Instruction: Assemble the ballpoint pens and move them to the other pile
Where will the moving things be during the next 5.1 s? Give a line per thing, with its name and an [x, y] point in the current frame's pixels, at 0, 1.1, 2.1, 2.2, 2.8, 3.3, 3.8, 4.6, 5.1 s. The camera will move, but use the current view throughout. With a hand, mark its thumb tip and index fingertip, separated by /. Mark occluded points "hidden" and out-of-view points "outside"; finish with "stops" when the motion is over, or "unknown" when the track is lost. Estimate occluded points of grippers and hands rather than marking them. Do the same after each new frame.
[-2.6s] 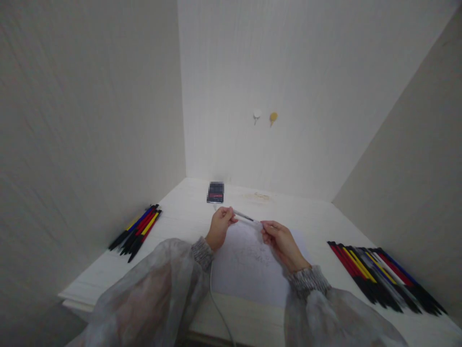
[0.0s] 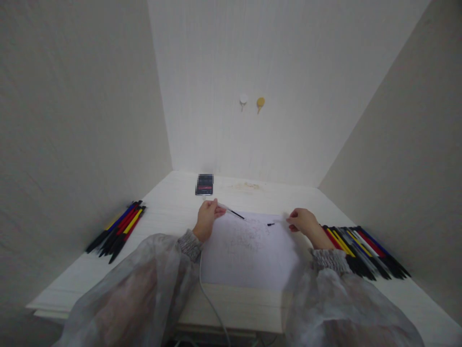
clear rear pen barrel: [286, 219] hidden hidden hidden [288, 232] stops
black ink refill: [237, 214] [237, 219] [242, 222] [244, 225] [244, 228] [250, 228] [255, 234] stops
left hand: [218, 198]/[216, 205] [213, 195]/[213, 200] [242, 231]/[244, 226] [244, 235]/[247, 228] [235, 221]/[234, 218] [242, 235]/[247, 229] [231, 229]/[240, 215] [241, 233]/[241, 233] [241, 236]/[241, 235]
right hand: [289, 222]/[290, 221] [268, 223]/[267, 224] [273, 222]/[273, 224] [274, 224]/[273, 226] [250, 234]/[248, 232] [254, 236]/[250, 231] [257, 240]/[254, 239] [271, 234]/[269, 235] [274, 225]/[271, 226]

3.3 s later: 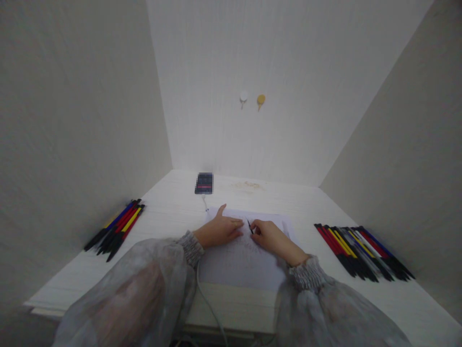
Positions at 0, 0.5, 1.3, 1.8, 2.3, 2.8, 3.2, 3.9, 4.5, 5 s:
left hand: [243, 234]/[248, 229] [231, 229]/[240, 214] [241, 233]/[241, 232] [242, 235]/[241, 235] [235, 219]/[234, 221] [226, 211]/[217, 215] [209, 191]/[207, 197] [194, 192]/[193, 198] [244, 229]/[231, 228] [239, 234]/[234, 233]
right hand: [254, 236]/[250, 231] [257, 240]/[254, 239] [271, 234]/[269, 235] [275, 225]/[272, 225] [285, 219]/[285, 221] [288, 228]/[287, 227] [314, 196]/[312, 199] [333, 203]/[336, 207] [254, 229]/[260, 235] [255, 240]/[257, 237]

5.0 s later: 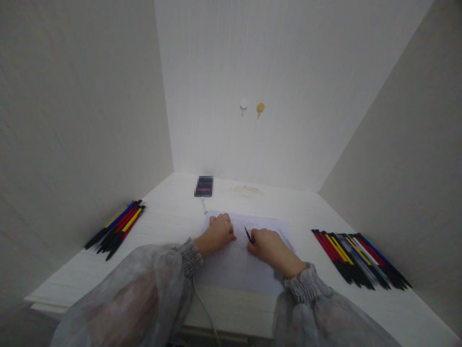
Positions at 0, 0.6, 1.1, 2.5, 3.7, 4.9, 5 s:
clear front pen barrel: hidden hidden hidden hidden [228, 211] [238, 237] [238, 235]
black ink refill: [248, 235] [244, 229] [240, 234] [241, 229] [236, 230] [244, 236] [246, 233]
left hand: [236, 237]/[231, 236] [231, 209]/[232, 206] [236, 212]/[236, 211] [242, 220]/[239, 207] [227, 204]/[229, 213] [242, 243]/[244, 240] [243, 240]/[246, 236]
right hand: [251, 243]/[254, 240] [245, 239]/[248, 239] [243, 242]/[245, 242] [240, 235]/[238, 236] [238, 240]/[236, 241] [246, 229]/[244, 226] [253, 222]/[247, 218]

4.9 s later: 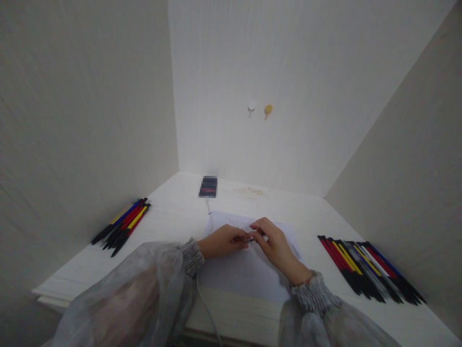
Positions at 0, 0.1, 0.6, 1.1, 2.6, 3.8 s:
clear front pen barrel: [243, 240] [244, 238] [239, 218] [234, 219] [232, 223] [233, 224]
black ink refill: [250, 240] [253, 237] [239, 211] [235, 211] [235, 217] [237, 218]
small black pen plunger: [280, 242] [280, 242] [280, 242] hidden [249, 229] [252, 232]
left hand: [248, 247]/[250, 244] [249, 244]/[252, 239] [245, 222]/[245, 219] [241, 226]/[244, 219] [248, 223]/[249, 228] [249, 228]/[250, 230]
right hand: [253, 233]/[250, 229] [260, 227]/[254, 221] [277, 229]/[275, 233] [283, 238]/[280, 237] [273, 243]/[272, 244] [259, 238]/[254, 236]

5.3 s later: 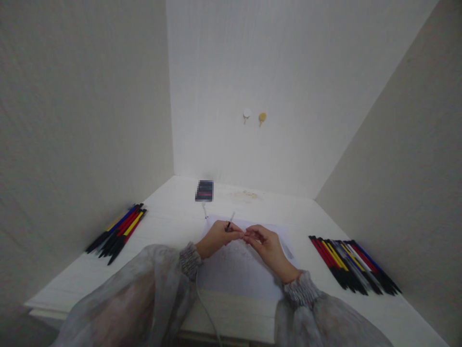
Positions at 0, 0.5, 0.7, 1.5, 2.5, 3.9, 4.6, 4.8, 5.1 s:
clear front pen barrel: [227, 227] [222, 223] [222, 223] [222, 220] [228, 217] [233, 228] [235, 231] [233, 226] [232, 224]
clear rear pen barrel: [285, 246] [275, 240] [270, 238] [253, 228] [251, 219] [250, 229] [247, 234] [250, 228] [248, 227]
black ink refill: [230, 223] [224, 218] [223, 218] [224, 216] [233, 214] [236, 229] [237, 232] [236, 227] [235, 225]
small black pen plunger: [245, 234] [241, 229] [241, 229] [237, 224] hidden hidden hidden hidden hidden
left hand: [243, 234]/[243, 236] [240, 228]/[238, 228] [240, 228]/[238, 228] [236, 224]/[232, 219] [230, 217]/[229, 215] [233, 230]/[235, 224] [239, 235]/[239, 235] [235, 229]/[235, 228] [234, 229]/[238, 224]
right hand: [246, 238]/[246, 233] [280, 229]/[285, 234] [284, 245]/[285, 245] [248, 231]/[248, 231] [251, 222]/[250, 219] [245, 232]/[241, 226] [246, 227]/[244, 231] [246, 233]/[246, 224] [252, 225]/[246, 231]

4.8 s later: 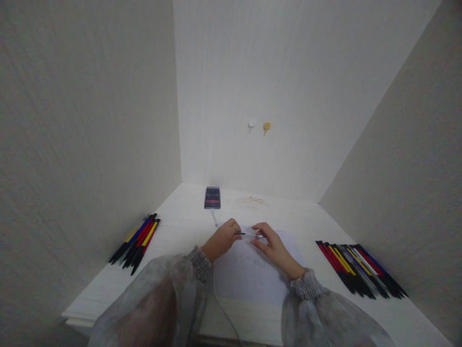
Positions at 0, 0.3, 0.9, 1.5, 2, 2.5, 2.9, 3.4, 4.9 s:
clear front pen barrel: [240, 233] [240, 231] [240, 234] [240, 236] [239, 233] [238, 220] [238, 218] [238, 222] [281, 244]
clear rear pen barrel: [257, 236] [255, 235] [254, 235] [256, 239] [256, 240] [257, 231] [259, 227] [257, 234] [299, 232]
black ink refill: [243, 234] [242, 232] [243, 234] [243, 237] [243, 234] [244, 224] [245, 221] [244, 227] [286, 242]
left hand: [242, 236]/[243, 235] [242, 236]/[245, 231] [239, 237]/[242, 226] [240, 239]/[243, 225] [244, 239]/[245, 226] [231, 214]/[230, 216] [232, 216]/[231, 216] [232, 217]/[231, 219] [235, 225]/[235, 225]
right hand: [254, 240]/[253, 231] [258, 232]/[254, 238] [257, 235]/[256, 236] [260, 233]/[257, 238] [257, 232]/[258, 249] [261, 230]/[258, 241] [258, 234]/[262, 226] [259, 231]/[258, 240] [306, 221]/[300, 221]

